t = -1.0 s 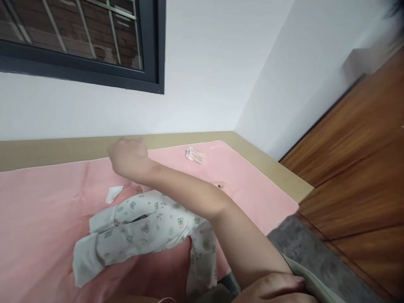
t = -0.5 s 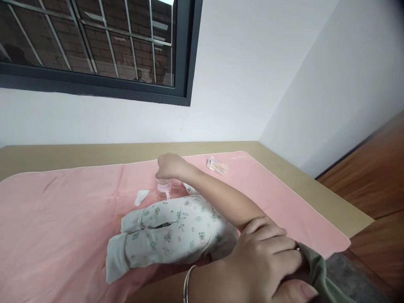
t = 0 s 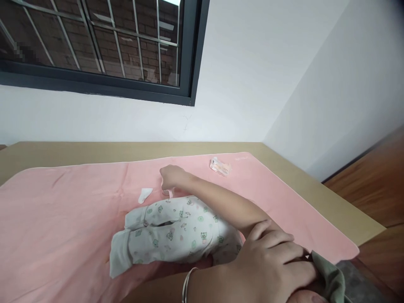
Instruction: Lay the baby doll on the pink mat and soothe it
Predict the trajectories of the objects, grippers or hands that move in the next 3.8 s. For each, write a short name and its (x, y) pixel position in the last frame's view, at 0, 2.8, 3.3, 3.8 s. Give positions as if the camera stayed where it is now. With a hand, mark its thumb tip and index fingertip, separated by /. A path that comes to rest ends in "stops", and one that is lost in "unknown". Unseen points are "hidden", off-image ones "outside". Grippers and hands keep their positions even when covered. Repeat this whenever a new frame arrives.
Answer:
clear baby bottle with pink collar: (167, 190) (229, 179) stops
left hand: outside/(308, 278) (201, 203)/(196, 201) (200, 203)/(196, 199) (197, 199)/(197, 199)
right hand: (169, 192)/(165, 184) (255, 206)/(247, 207) (266, 210)/(265, 222) unknown

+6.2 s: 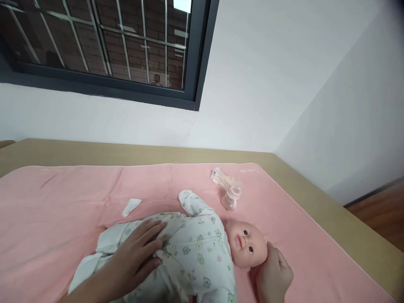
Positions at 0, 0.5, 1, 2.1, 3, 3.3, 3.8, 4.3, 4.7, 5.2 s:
left hand: (155, 260)/(166, 244) (150, 258)/(160, 235) (145, 249)/(152, 248) (164, 280)/(169, 288) (193, 236)/(201, 240) (201, 280)/(214, 258) (206, 259)/(202, 223) (204, 259)/(200, 226) (207, 264)/(201, 227) (208, 269)/(200, 226)
right hand: (267, 246)/(271, 266) (263, 246)/(270, 266) (264, 244)/(269, 263) (264, 241)/(266, 256) (265, 241)/(266, 255) (264, 242)/(261, 249) (263, 241)/(262, 250) (261, 239)/(261, 250) (262, 245)/(262, 255) (259, 247)/(257, 253)

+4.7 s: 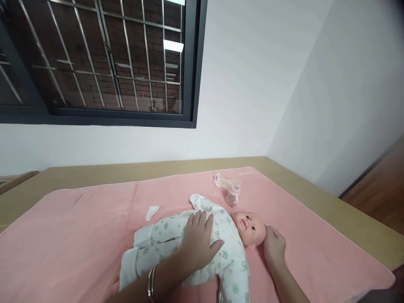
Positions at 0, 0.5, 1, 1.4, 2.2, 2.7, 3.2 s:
clear bottle cap: (236, 186) (236, 186) (236, 186) (236, 186) (238, 186) (250, 188) (246, 193)

